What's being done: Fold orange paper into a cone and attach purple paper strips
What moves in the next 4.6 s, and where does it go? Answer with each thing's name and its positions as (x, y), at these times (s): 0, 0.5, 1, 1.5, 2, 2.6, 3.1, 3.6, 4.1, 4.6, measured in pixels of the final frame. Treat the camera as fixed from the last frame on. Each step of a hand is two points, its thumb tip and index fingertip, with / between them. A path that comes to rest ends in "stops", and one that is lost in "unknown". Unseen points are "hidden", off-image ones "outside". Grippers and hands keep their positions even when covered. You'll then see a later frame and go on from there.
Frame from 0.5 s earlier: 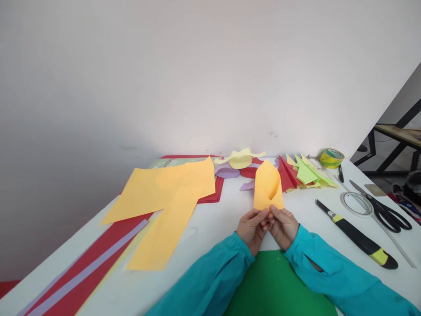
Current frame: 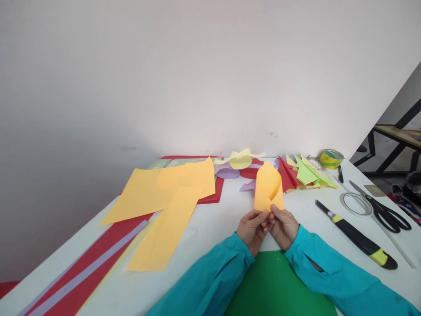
left hand: (270, 211)/(267, 217) (268, 210)/(268, 215) (271, 211)/(269, 218) (269, 211)/(269, 218) (271, 212)/(270, 219) (269, 211)/(269, 217) (268, 210)/(267, 213) (266, 207)/(265, 214) (264, 206)/(266, 217) (258, 202)/(270, 207)

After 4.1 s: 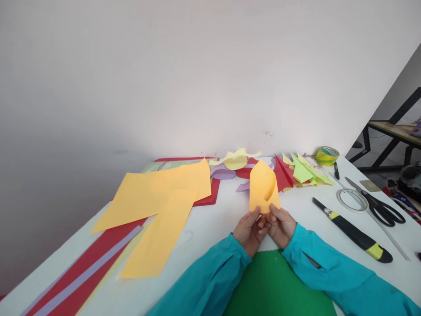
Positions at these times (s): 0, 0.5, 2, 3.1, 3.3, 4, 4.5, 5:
orange paper cone: (264, 187) (265, 186) (259, 190) (266, 201) (267, 200) (263, 200) (263, 198) (264, 197)
left hand: (261, 206)/(263, 217) (254, 202)/(266, 207) (250, 208)/(250, 215) (263, 215)/(266, 234) (264, 215)/(267, 233) (260, 213)/(260, 235) (257, 213)/(259, 233) (255, 212)/(258, 234)
right hand: (272, 204)/(273, 221) (272, 204)/(273, 220) (272, 208)/(269, 221) (267, 216)/(271, 230) (267, 218)/(271, 232) (265, 218)/(270, 231) (266, 216)/(270, 229) (267, 215)/(271, 230)

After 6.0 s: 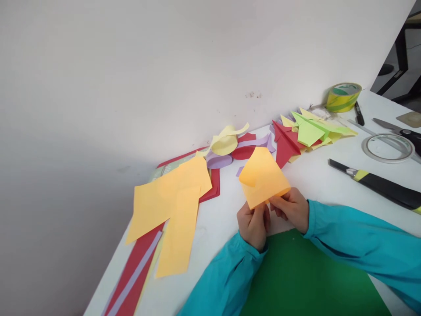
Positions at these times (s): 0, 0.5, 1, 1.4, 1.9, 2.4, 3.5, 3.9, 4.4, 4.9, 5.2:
orange paper cone: (263, 178) (262, 181) (258, 184) (258, 185) (256, 185) (258, 181) (259, 181) stops

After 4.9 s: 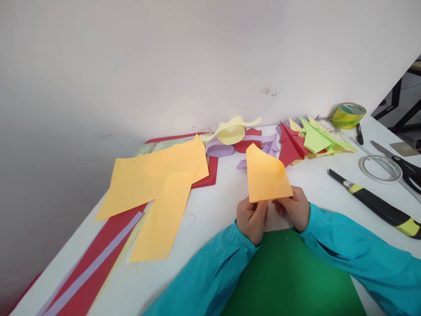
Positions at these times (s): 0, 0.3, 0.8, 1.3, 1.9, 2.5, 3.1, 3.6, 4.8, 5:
orange paper cone: (267, 176) (267, 178) (270, 179) (271, 177) (271, 175) (271, 170) (274, 167) (271, 166) stops

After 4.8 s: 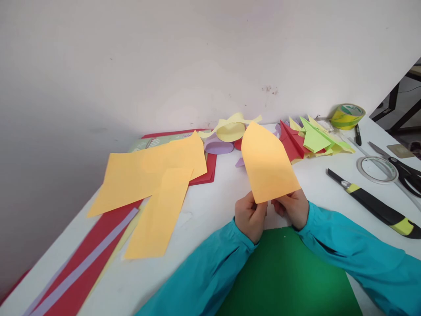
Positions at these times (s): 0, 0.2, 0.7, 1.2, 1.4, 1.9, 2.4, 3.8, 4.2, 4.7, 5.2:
orange paper cone: (268, 164) (268, 165) (268, 166) (264, 170) (265, 170) (268, 169) (271, 173) stops
left hand: (265, 197)/(265, 213) (268, 198)/(268, 218) (267, 200)/(268, 220) (267, 200)/(266, 223) (266, 199)/(265, 223) (264, 198)/(265, 218) (268, 199)/(267, 220) (264, 196)/(265, 208) (264, 197)/(265, 208) (262, 193)/(264, 205) (262, 196)/(261, 209)

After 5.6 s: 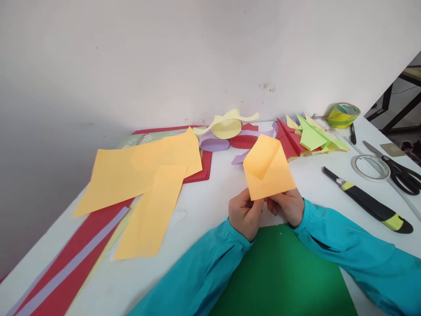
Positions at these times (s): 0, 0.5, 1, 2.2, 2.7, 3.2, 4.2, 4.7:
orange paper cone: (268, 169) (260, 170) (260, 172) (243, 220) (238, 223) (238, 223) (237, 220) (246, 213)
narrow orange paper sheet: (153, 212) (153, 212) (153, 212) (153, 212) (153, 212) (166, 216) (178, 227) (178, 227)
purple paper strip: (82, 255) (82, 255) (82, 255) (82, 255) (82, 255) (82, 255) (117, 221) (114, 221)
left hand: (261, 196)/(261, 209) (259, 195)/(260, 202) (259, 195)/(265, 195) (244, 238)/(229, 242) (150, 223)/(128, 214) (149, 220)/(145, 208) (86, 247)/(79, 250) (81, 248)/(73, 253)
right hand: (265, 191)/(267, 202) (269, 189)/(271, 202) (273, 186)/(275, 202) (279, 238)/(291, 238) (258, 236)/(273, 233) (267, 214)/(277, 218) (265, 203)/(266, 208) (270, 202)/(274, 211)

